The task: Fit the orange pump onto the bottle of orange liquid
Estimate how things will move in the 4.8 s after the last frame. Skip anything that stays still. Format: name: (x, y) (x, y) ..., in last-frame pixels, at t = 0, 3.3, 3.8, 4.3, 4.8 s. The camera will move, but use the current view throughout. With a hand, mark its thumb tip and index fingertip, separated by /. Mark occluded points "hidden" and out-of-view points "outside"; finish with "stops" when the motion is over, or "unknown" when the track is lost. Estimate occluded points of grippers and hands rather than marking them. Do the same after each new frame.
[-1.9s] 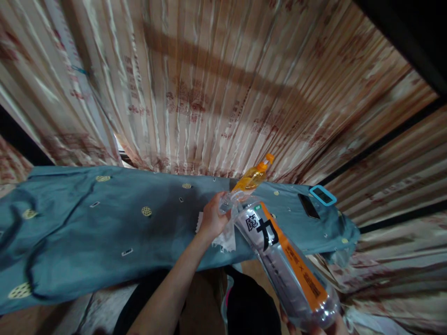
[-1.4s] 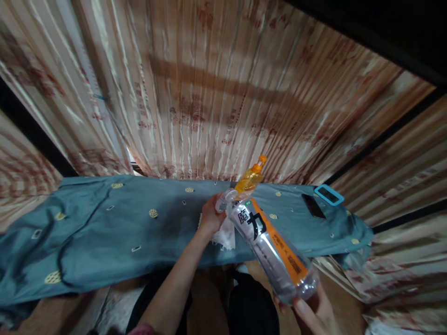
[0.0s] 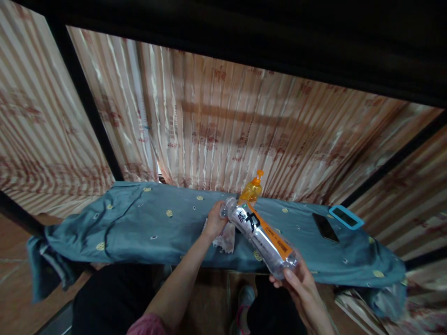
large clear bottle with orange and white label: (263, 238) hidden hidden (272, 236) (272, 232)

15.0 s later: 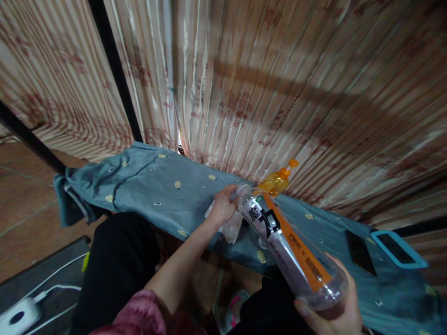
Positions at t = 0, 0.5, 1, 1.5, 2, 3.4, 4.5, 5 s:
large clear bottle with orange and white label: (289, 248) (289, 246) (288, 246) (287, 243) (285, 239) (290, 242) (291, 238) (292, 239)
left hand: (239, 196)/(243, 191) (238, 196)/(242, 192) (240, 195)/(243, 192) (239, 195)/(242, 190) (240, 195)/(241, 190) (240, 204)/(240, 187) (236, 208)/(233, 191) (236, 208)/(235, 189)
right hand: (295, 288)/(324, 257) (293, 289)/(325, 258) (294, 289)/(326, 259) (296, 286)/(322, 255) (296, 283)/(318, 250) (313, 279)/(322, 249) (308, 276)/(325, 245) (313, 277)/(328, 245)

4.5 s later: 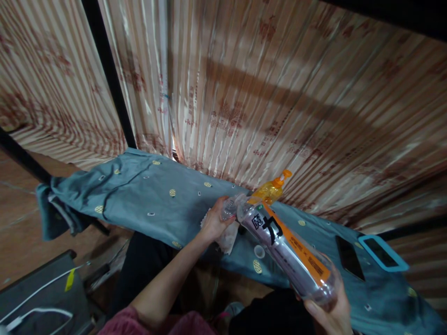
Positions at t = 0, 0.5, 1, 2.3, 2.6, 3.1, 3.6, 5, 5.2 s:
right hand: (304, 289)/(318, 255) (308, 291)/(322, 256) (309, 291)/(321, 257) (306, 289)/(321, 254) (305, 289)/(321, 254) (305, 289)/(321, 254) (305, 290)/(321, 254) (306, 291)/(320, 253) (310, 298)/(320, 254)

